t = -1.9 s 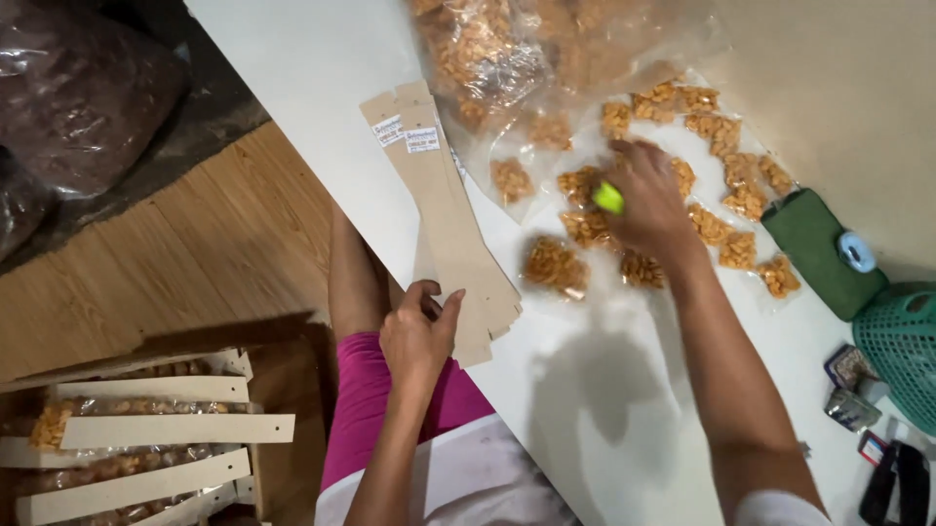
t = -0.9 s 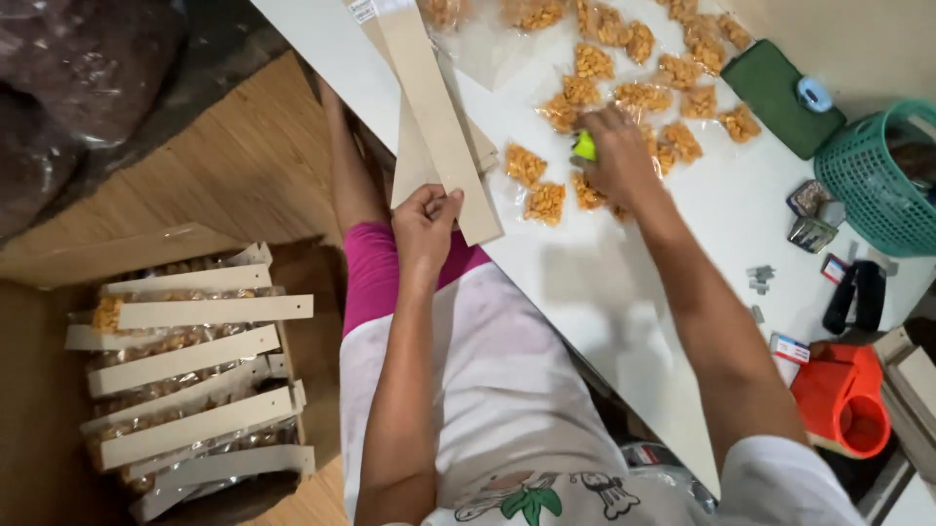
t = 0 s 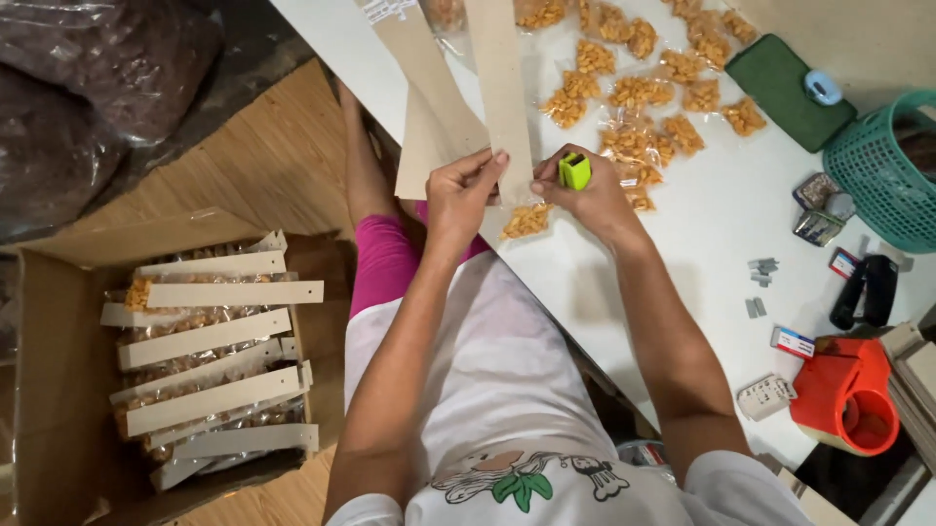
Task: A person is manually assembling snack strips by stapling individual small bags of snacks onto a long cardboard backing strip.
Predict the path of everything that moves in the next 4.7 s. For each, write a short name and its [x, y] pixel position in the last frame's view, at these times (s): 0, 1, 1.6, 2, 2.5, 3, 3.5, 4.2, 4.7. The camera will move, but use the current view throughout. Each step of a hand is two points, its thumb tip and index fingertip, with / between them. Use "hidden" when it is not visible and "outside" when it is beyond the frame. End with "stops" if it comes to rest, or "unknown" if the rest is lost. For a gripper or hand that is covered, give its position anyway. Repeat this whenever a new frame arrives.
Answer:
lime green stapler: [575, 171] [584, 160] [608, 159] [601, 158] [636, 181] [590, 176] [614, 159] [604, 175] [629, 217]
labelled cardboard strip: [500, 88] [574, 106] [601, 106] [571, 104] [500, 107] [520, 108] [527, 111] [564, 124] [503, 136]
small orange snack bag: [526, 221] [547, 222] [563, 219] [566, 226] [534, 231] hidden hidden hidden [539, 265]
small orange snack bag: hidden hidden hidden hidden [590, 181] [545, 236] [546, 229] [563, 246] [536, 243]
small orange snack bag: hidden hidden hidden hidden hidden hidden hidden [646, 196] [576, 229]
left hand: [503, 157]/[499, 149] [538, 197]/[538, 197] [552, 200]/[555, 200] [559, 199]/[553, 226] [508, 204]/[508, 194] [519, 209]/[522, 198] [529, 200]/[532, 200] [549, 214]/[532, 241] [511, 211]/[515, 205]
right hand: [531, 192]/[542, 176] [606, 99]/[576, 115] [659, 99]/[612, 126] [618, 106]/[598, 142] [606, 192]/[635, 187] [559, 196]/[563, 179] [594, 138]/[596, 140] [601, 135]/[586, 151] [589, 231]/[601, 215]

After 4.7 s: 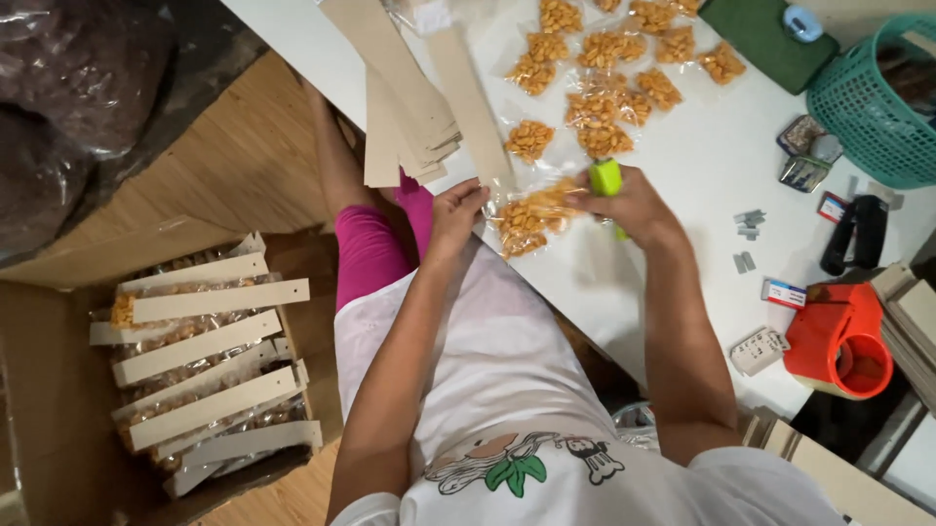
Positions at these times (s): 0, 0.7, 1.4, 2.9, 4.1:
lime green stapler: [607, 183] [604, 148] [554, 119] [559, 122] [589, 134]
labelled cardboard strip: [471, 110] [529, 96] [506, 103] [526, 101] [511, 117]
small orange snack bag: [521, 241] [526, 241] [529, 247] [536, 250] [538, 261]
small orange snack bag: [553, 202] [532, 211] [522, 213] [535, 228] [535, 238]
small orange snack bag: [529, 140] hidden hidden [534, 203] [530, 217]
small orange snack bag: [603, 139] [603, 139] [603, 139] [603, 139] [528, 195]
left hand: [485, 189]/[490, 182] [518, 185]/[518, 184] [503, 182]/[507, 185] [518, 179]/[525, 178] [511, 171]/[514, 172]
right hand: [567, 202]/[579, 184] [614, 97]/[591, 123] [528, 93]/[538, 104] [557, 71]/[537, 96] [562, 114]/[562, 120]

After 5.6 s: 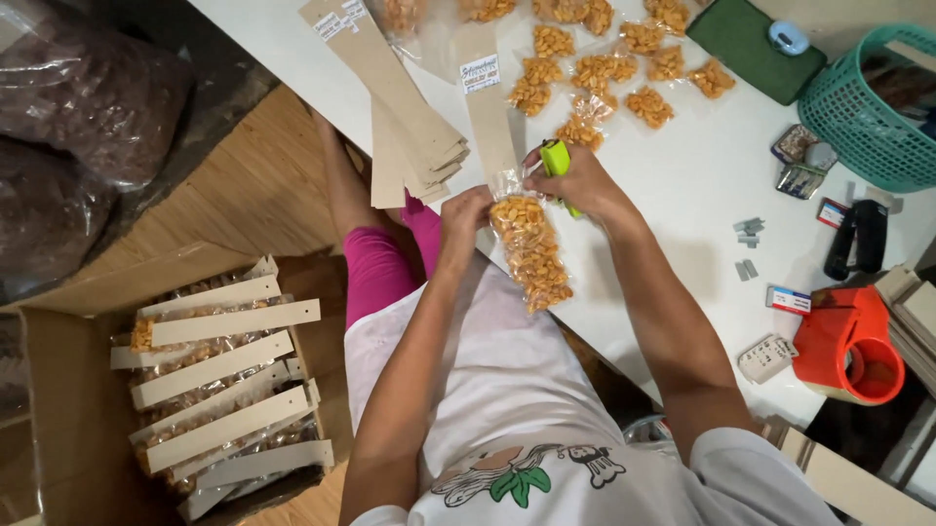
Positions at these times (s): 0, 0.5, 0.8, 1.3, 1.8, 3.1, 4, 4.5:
lime green stapler: [557, 165] [581, 139] [573, 140] [628, 118] [557, 154] [643, 115] [545, 215] [562, 126]
labelled cardboard strip: [499, 158] [534, 153] [547, 148] [498, 165] [504, 173] [504, 187] [516, 187] [542, 185]
small orange snack bag: [548, 292] [546, 292] [546, 291] [551, 294] [555, 298] [558, 309] [564, 312] [566, 313]
small orange snack bag: [516, 215] [541, 217] [542, 217] [518, 212] hidden hidden hidden hidden
small orange snack bag: [579, 133] [579, 133] [579, 133] [579, 133] [516, 201] [520, 208] hidden hidden
small orange snack bag: [648, 107] [648, 107] [648, 107] [648, 107] [648, 107] [643, 99] [514, 193] [541, 197]
left hand: [492, 195]/[500, 192] [521, 189]/[522, 214] [534, 188]/[538, 204] [491, 185]/[492, 182] [485, 186]/[488, 180] [493, 183]/[495, 183] [499, 170]/[505, 173] [526, 169]/[531, 194]
right hand: [526, 185]/[526, 163] [602, 87]/[564, 117] [578, 86]/[549, 95] [603, 131]/[622, 128] [524, 167]/[531, 158] [639, 126]/[660, 109] [524, 216]/[535, 207] [575, 66]/[552, 82]

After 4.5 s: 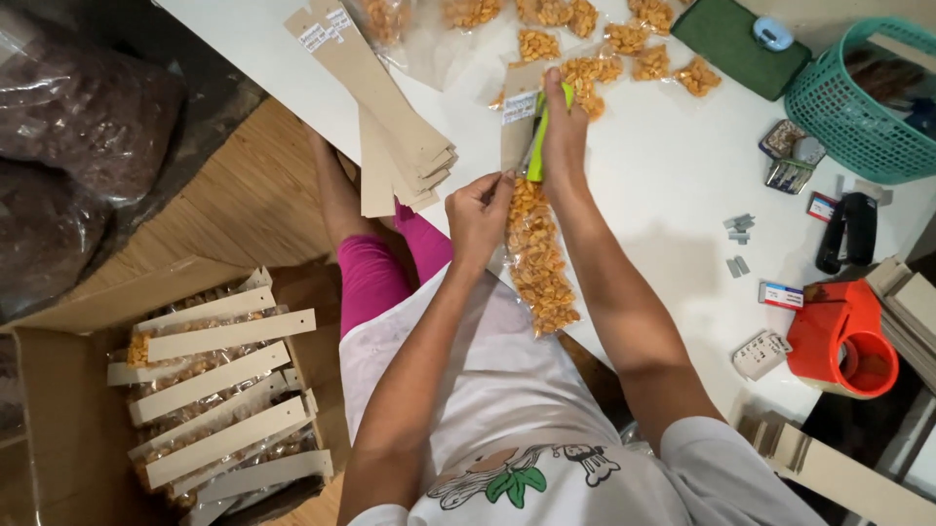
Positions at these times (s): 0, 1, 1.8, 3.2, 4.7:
lime green stapler: [544, 131] [577, 140] [538, 113] [536, 133] [680, 189]
labelled cardboard strip: [526, 190] [501, 209] [524, 210] [520, 226] [203, 394]
small orange snack bag: [554, 317] [563, 322] [564, 324] [574, 331] hidden
small orange snack bag: [526, 202] [498, 204] hidden hidden hidden
small orange snack bag: [588, 102] [530, 161] [520, 192] [515, 220] hidden
small orange snack bag: [582, 72] [582, 72] [582, 72] [502, 183] [211, 400]
left hand: [510, 175]/[517, 200] [468, 179]/[469, 175] [499, 169]/[504, 166] [464, 164]/[473, 164] [143, 430]/[174, 448]
right hand: [553, 72]/[533, 87] [542, 161]/[551, 147] [538, 60]/[532, 79] [502, 155]/[510, 138] [691, 138]/[684, 149]

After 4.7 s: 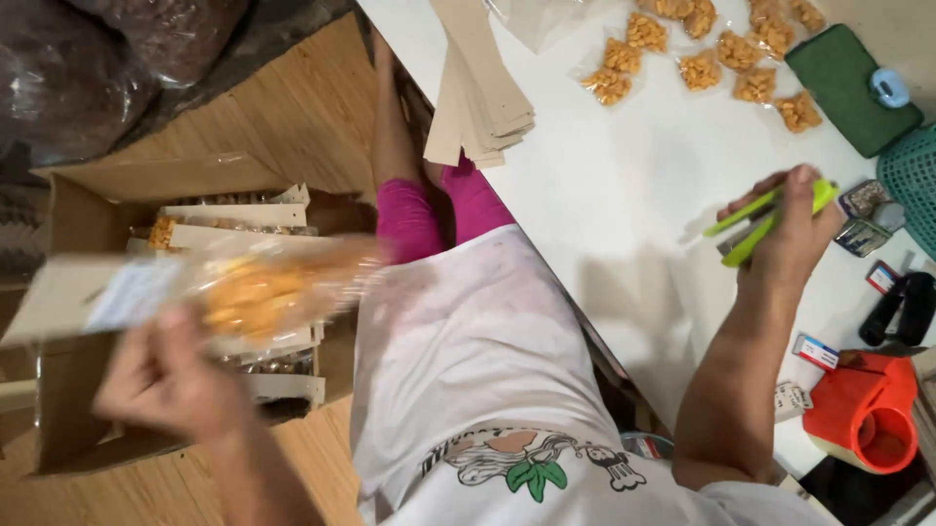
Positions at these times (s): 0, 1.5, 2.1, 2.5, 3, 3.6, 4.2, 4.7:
lime green stapler: [768, 219] [744, 26] outside [627, 43] [654, 146] [631, 164] [646, 161] [663, 138]
labelled cardboard strip: hidden [469, 18] [469, 18] [456, 46] [449, 49] [565, 61] [573, 68] [653, 84]
small orange snack bag: hidden hidden [605, 217] [605, 217] [605, 217] [555, 214] [557, 217] [578, 212]
left hand: [173, 308]/[196, 335] [490, 63]/[461, 65] [490, 56]/[473, 65] [460, 87]/[457, 86] [472, 129]/[456, 101] [544, 139]/[552, 117] [569, 170]/[568, 168] [603, 179]/[587, 199]
right hand: [801, 170]/[785, 180] [726, 59]/[749, 6] outside [628, 64]/[620, 4] [627, 165]/[654, 126] [578, 169]/[593, 157] [615, 150]/[625, 145] [687, 73]/[658, 104]

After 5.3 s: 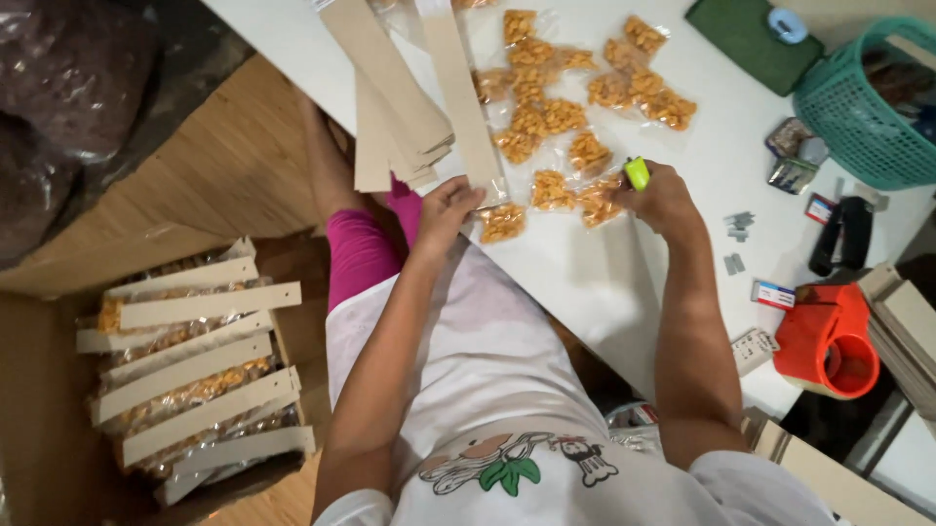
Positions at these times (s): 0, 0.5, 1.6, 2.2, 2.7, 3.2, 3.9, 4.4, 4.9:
lime green stapler: [636, 174] [563, 172] [562, 145] [612, 150] [621, 163] [543, 142] [539, 135] [581, 165] [545, 160]
labelled cardboard strip: [461, 99] [481, 76] [543, 87] [453, 80] [452, 83] [471, 85] [512, 92] [441, 118] [482, 101]
small orange snack bag: [502, 222] [505, 217] hidden hidden [505, 232] [515, 239] [524, 250] [514, 257] [519, 259]
small orange snack bag: [600, 200] [516, 193] [536, 215] [505, 202] [499, 211] hidden hidden hidden hidden
small orange snack bag: [588, 152] [588, 152] [588, 152] [588, 152] [568, 180] [507, 203] [525, 212] [496, 216] [516, 229]
small orange snack bag: [551, 190] [551, 190] [551, 190] [551, 190] [551, 190] [551, 190] [551, 190] [551, 190] [510, 205]
left hand: [481, 192]/[477, 183] [487, 180]/[492, 176] [518, 190]/[524, 185] [472, 169]/[474, 161] [469, 181]/[469, 172] [491, 177]/[493, 177] [503, 193]/[518, 196] [468, 191]/[471, 187] [493, 185]/[497, 185]
right hand: [609, 198]/[622, 188] [525, 187]/[538, 175] [569, 89]/[544, 115] [589, 163]/[617, 151] [583, 186]/[576, 169] [508, 164]/[519, 146] [540, 82]/[530, 109] [555, 185]/[559, 177] [511, 172]/[518, 165]

